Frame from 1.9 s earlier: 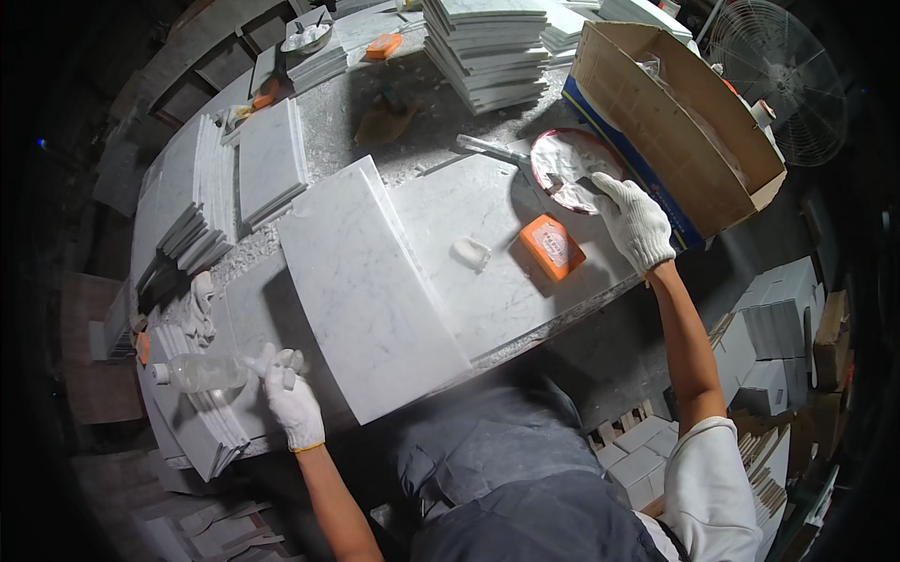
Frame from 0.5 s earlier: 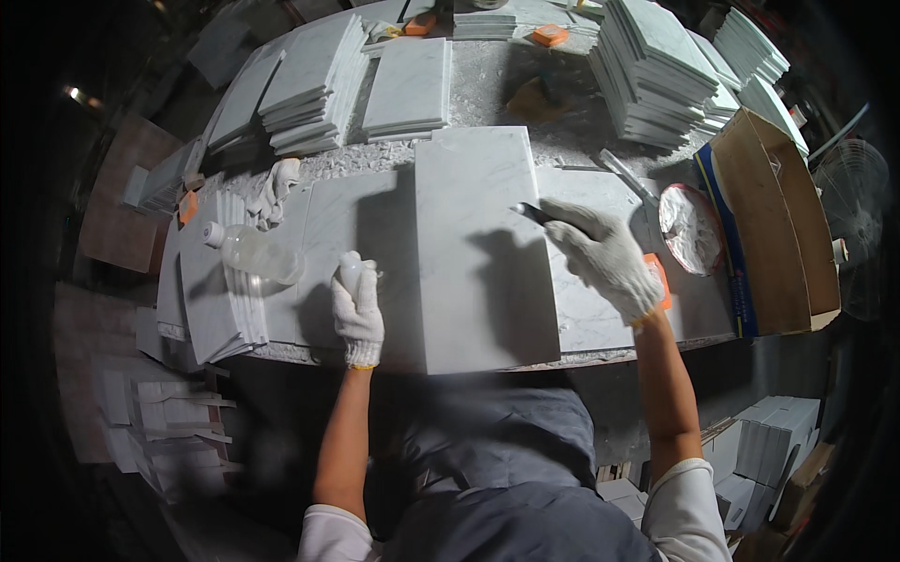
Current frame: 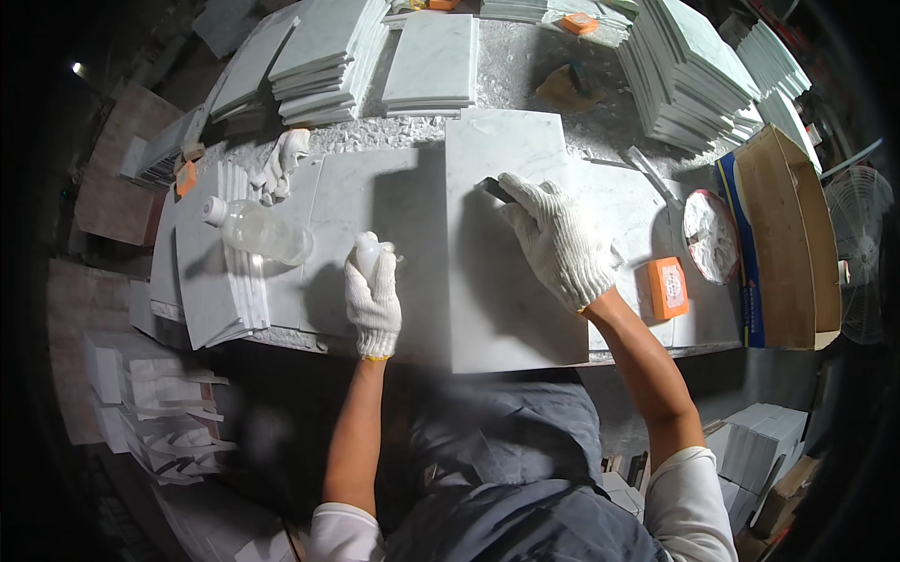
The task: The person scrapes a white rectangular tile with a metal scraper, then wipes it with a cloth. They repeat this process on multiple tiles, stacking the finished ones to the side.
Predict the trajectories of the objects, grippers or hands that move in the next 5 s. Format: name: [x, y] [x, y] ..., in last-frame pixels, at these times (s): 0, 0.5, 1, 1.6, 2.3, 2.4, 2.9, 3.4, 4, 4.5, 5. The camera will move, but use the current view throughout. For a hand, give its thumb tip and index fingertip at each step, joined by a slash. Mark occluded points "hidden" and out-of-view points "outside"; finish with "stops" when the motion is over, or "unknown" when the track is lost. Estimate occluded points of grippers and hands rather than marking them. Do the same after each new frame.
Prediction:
metal scraper blade: [494, 188] [507, 203] [487, 185] [479, 179] [488, 249] [486, 246] [488, 248] [484, 246] [485, 246] [497, 245] [696, 262]
small plastic squeeze bottle: [367, 253] [366, 253] [366, 253] [365, 251] [385, 227] [396, 213] [424, 195] [432, 193] [433, 191] [429, 193] [374, 221]
left hand: [386, 254]/[370, 240] [383, 255]/[367, 238] [383, 253]/[367, 238] [382, 253]/[367, 238] [396, 239]/[374, 216] [402, 228]/[384, 199] [408, 213]/[417, 170] [410, 206]/[420, 165] [401, 210]/[421, 165] [406, 208]/[414, 165] [388, 232]/[359, 207]
right hand: [513, 210]/[505, 183] [523, 234]/[517, 205] [502, 201]/[494, 181] [496, 207]/[488, 184] [513, 288]/[498, 247] [516, 286]/[500, 243] [516, 291]/[500, 244] [513, 292]/[498, 244] [514, 297]/[499, 242] [513, 289]/[504, 253] [695, 294]/[697, 270]

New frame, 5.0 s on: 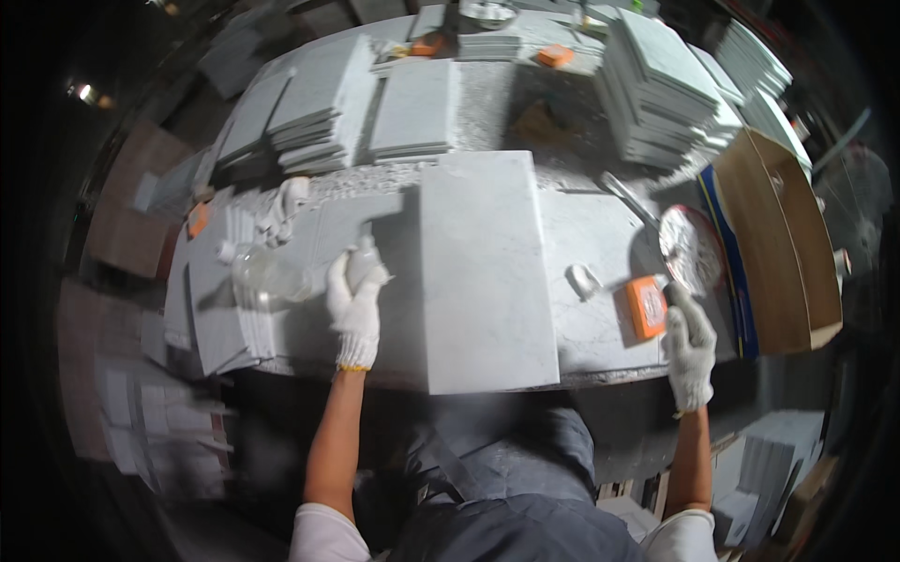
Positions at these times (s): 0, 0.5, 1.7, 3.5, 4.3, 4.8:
metal scraper blade: [671, 278] [692, 265] [562, 254] [446, 249] [452, 303] [452, 302]
small plastic squeeze bottle: [366, 261] [350, 296] [357, 295] [362, 292] [375, 266] [392, 249]
left hand: [378, 271]/[352, 249] [358, 295]/[337, 283] [371, 295]/[339, 285] [377, 295]/[349, 284] [379, 280]/[358, 252] [376, 265]/[379, 233]
right hand: [672, 309]/[673, 286] [698, 282]/[699, 267] [580, 272]/[575, 247] [463, 266]/[457, 245] [479, 336]/[459, 300] [482, 338]/[464, 300]

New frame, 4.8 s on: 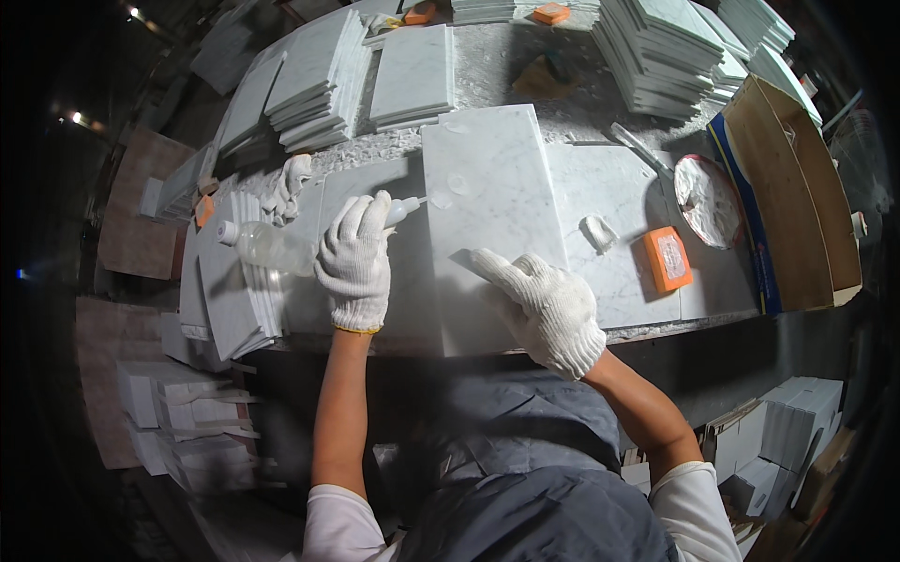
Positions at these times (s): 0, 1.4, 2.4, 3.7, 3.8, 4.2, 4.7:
metal scraper blade: [463, 259] [463, 258] [628, 275] [471, 125] [479, 130] [471, 128] [481, 132]
small plastic squeeze bottle: [398, 211] [404, 209] [367, 251] stops
left hand: [384, 230]/[383, 196] [380, 223]/[391, 195] [380, 254]/[356, 244] [508, 332]/[501, 319] [511, 334]/[503, 321] [509, 334]/[505, 324] [517, 333]/[510, 317]
right hand: [496, 295]/[474, 255] [502, 297]/[473, 253] [627, 307]/[621, 285] [481, 140]/[479, 124] [483, 147]/[484, 129] [475, 144]/[476, 128] [475, 146]/[473, 129]

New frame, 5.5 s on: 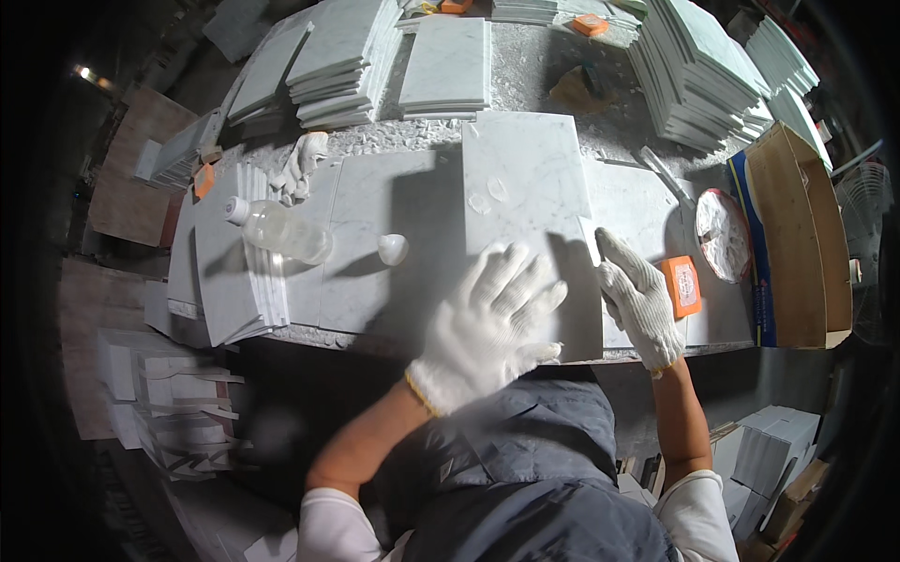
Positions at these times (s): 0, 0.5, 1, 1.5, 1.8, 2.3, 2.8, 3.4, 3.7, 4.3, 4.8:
metal scraper blade: [591, 239] [638, 230] [525, 196] [502, 184] [517, 196] [502, 197] [471, 202] [485, 215] [620, 247] [569, 189] [508, 120]
left hand: [543, 343]/[548, 292] [513, 236]/[488, 181] [516, 316]/[471, 260] [522, 324]/[472, 270] [519, 323]/[471, 267] [517, 317]/[471, 265] [514, 318]/[473, 268] [512, 313]/[474, 266] [535, 330]/[507, 270] [560, 327]/[548, 278] [565, 323]/[548, 277]
right hand: [600, 265]/[601, 233] [645, 259]/[646, 231] [531, 227]/[534, 191] [515, 213]/[515, 189] [518, 215]/[519, 188] [516, 223]/[511, 191] [487, 221]/[475, 195] [511, 242]/[489, 210] [629, 278]/[629, 248] [581, 223]/[582, 184] [514, 132]/[506, 121]

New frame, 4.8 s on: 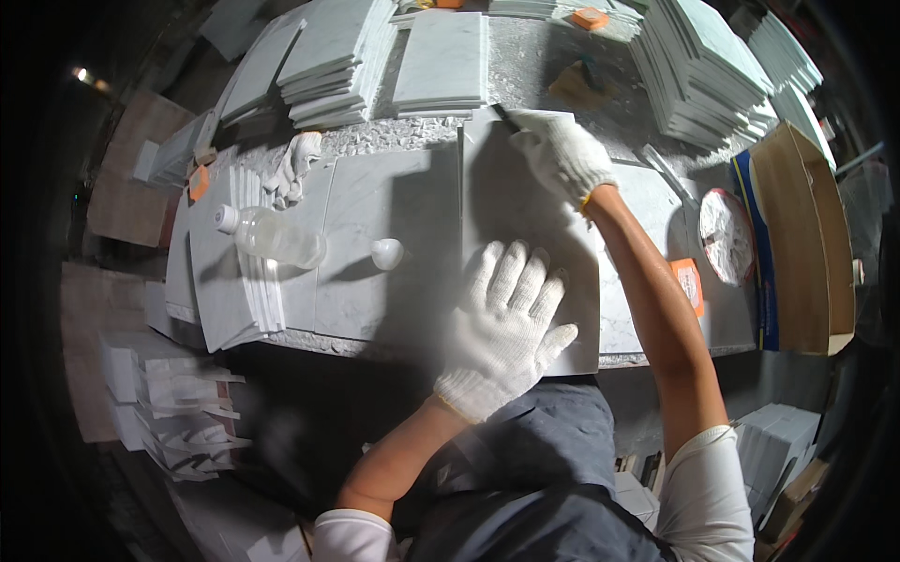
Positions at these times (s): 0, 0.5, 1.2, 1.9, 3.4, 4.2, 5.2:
metal scraper blade: [505, 118] [516, 170] [567, 308] [608, 243] [716, 256] [714, 259] [528, 191]
left hand: [564, 330]/[547, 283] [567, 328]/[551, 274] [564, 297]/[545, 269] [544, 327]/[536, 273] [521, 307]/[507, 268] [518, 303]/[507, 269] [526, 332]/[518, 303]
right hand: [511, 131]/[503, 119] [541, 194]/[529, 164] [572, 336]/[569, 287] [628, 277]/[623, 250] [729, 278]/[726, 273] [729, 283]/[725, 276] [558, 213]/[556, 186]

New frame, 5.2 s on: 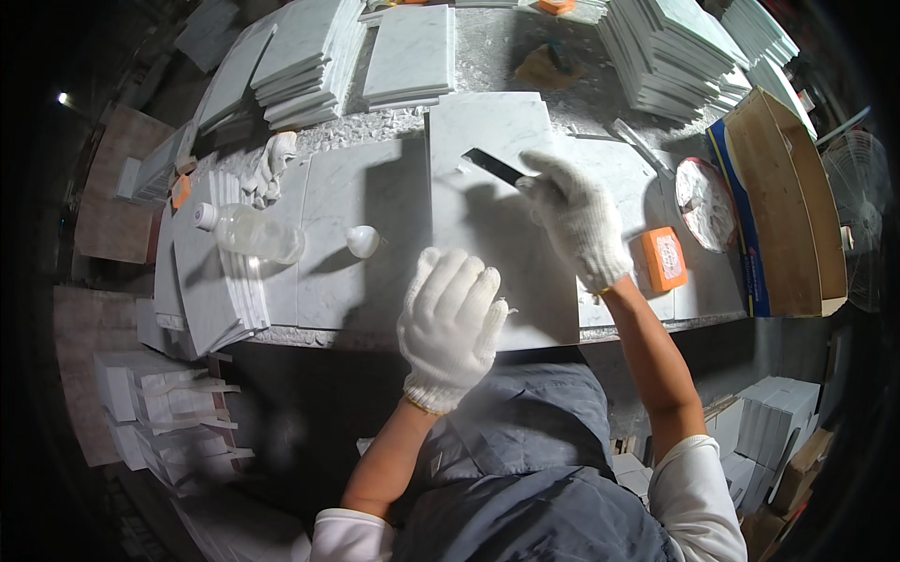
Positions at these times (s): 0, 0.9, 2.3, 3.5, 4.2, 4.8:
metal scraper blade: [495, 167] [496, 179] [489, 176] [500, 216] [509, 250] [484, 186]
left hand: [503, 306]/[493, 277] [503, 304]/[490, 278] [498, 306]/[491, 274] [493, 301]/[484, 269] [471, 309]/[473, 288] [504, 320]/[489, 285]
right hand: [527, 186]/[523, 161] [504, 199]/[498, 164] [530, 200]/[500, 164] [510, 243]/[488, 202] [551, 311]/[513, 242] [505, 214]/[489, 182]

